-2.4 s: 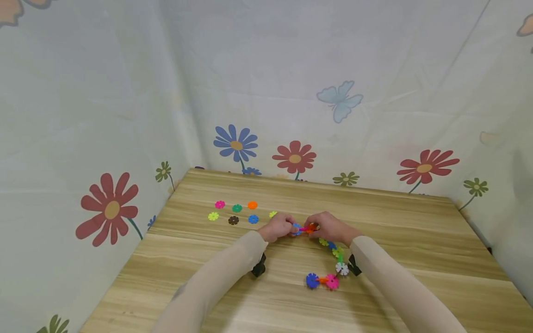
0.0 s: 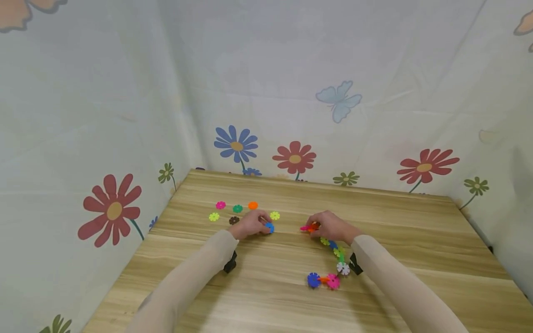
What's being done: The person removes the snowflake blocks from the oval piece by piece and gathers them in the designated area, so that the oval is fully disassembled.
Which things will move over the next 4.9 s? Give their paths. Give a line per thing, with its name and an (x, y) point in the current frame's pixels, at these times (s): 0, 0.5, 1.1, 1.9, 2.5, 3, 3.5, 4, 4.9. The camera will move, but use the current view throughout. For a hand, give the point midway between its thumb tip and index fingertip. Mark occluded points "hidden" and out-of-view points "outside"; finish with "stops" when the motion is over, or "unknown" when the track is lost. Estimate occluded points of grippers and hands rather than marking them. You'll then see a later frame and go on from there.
left hand: (266, 225) (265, 224) (271, 222) (288, 226) (294, 228) stops

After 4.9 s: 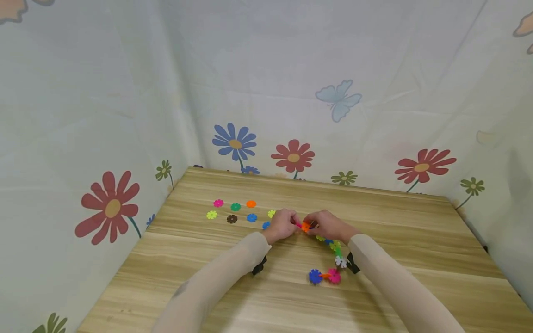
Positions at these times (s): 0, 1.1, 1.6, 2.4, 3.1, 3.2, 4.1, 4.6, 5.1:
pink snowflake block: (299, 225) (259, 221) (244, 229) stops
left hand: (294, 226) (256, 219) (242, 226) (241, 226) (257, 223) (262, 223) (285, 228) (290, 228) (293, 228)

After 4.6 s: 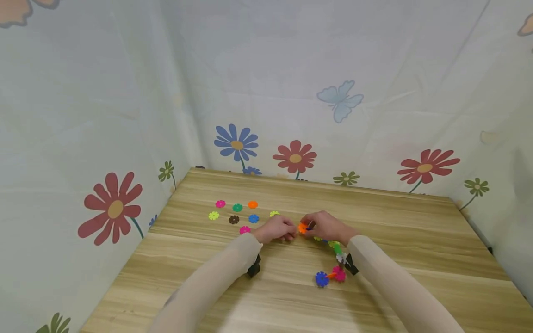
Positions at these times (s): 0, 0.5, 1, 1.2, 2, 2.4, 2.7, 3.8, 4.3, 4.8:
orange snowflake block: (302, 228) (302, 228) (301, 228) (300, 228) (298, 229) (298, 229) (297, 231) (296, 230) (292, 232) (283, 233)
left hand: (291, 229) (294, 228) (292, 227) (291, 227) (289, 228) (292, 228) (293, 228) (290, 228) (289, 228) (280, 229)

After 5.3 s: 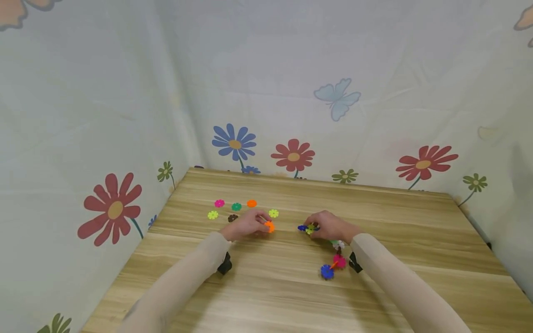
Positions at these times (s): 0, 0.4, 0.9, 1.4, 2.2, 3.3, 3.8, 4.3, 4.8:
orange snowflake block: (270, 227) (261, 224) (259, 234) stops
left hand: (266, 224) (256, 221) (255, 230) (255, 231) (274, 223) (293, 229) (293, 229) (294, 230) (298, 229)

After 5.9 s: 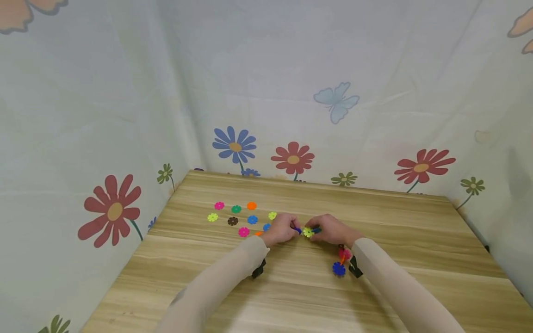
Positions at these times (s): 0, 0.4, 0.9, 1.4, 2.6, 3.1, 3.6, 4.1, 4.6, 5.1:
dark blue snowflake block: (298, 230) (291, 227) (286, 221) stops
left hand: (293, 230) (287, 228) (283, 218) (283, 218) (282, 217) (281, 216) (283, 222) (290, 228) (294, 232) (297, 232)

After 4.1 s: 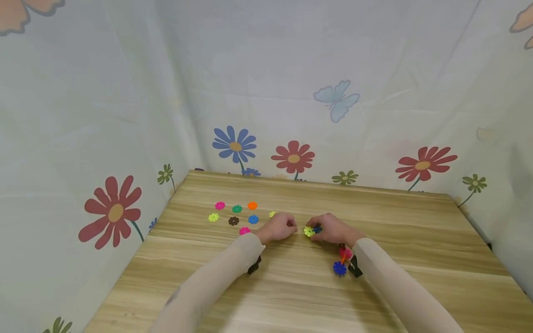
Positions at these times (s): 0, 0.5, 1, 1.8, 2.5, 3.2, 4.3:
chain of colorful snowflake blocks: (342, 247) (340, 247) (338, 248) (334, 246) stops

